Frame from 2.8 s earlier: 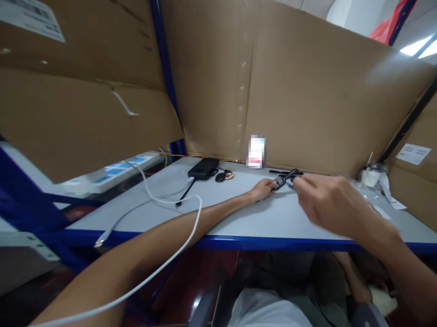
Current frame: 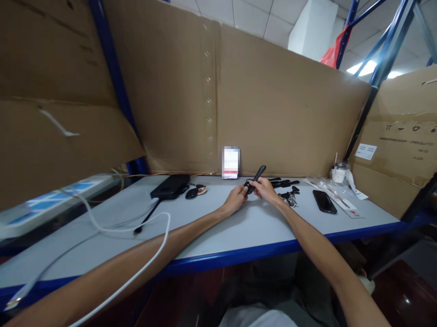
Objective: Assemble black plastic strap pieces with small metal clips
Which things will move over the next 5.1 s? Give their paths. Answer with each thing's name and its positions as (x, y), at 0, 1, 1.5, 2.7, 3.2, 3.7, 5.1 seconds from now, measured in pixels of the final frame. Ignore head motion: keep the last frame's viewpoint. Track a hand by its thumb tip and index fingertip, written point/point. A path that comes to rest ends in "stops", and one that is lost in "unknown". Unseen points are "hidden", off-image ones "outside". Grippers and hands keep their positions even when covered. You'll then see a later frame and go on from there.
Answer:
black plastic strap piece: (253, 181) (254, 180) (252, 185) (253, 191) (253, 192) (251, 193) (250, 199)
small metal clip: hidden hidden hidden (258, 182) hidden hidden (249, 190)
right hand: (249, 181)/(252, 186) (247, 178)/(252, 186) (289, 191)/(292, 193) (257, 182)/(258, 183) (252, 184)/(251, 187) (251, 188)/(249, 190) (250, 189)/(249, 189)

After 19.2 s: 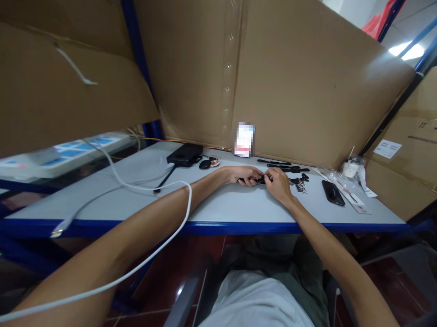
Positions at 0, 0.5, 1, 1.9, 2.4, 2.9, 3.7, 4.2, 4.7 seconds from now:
left hand: (263, 181)/(265, 182) (263, 181)/(263, 181) (260, 180)/(256, 177) stops
right hand: (267, 175)/(263, 176) (265, 175)/(262, 176) (263, 171)/(259, 175) (259, 172)/(256, 172) (258, 176)/(263, 176) (260, 168)/(260, 173) (260, 173)/(265, 178) (262, 174)/(263, 174) (265, 172)/(258, 175)

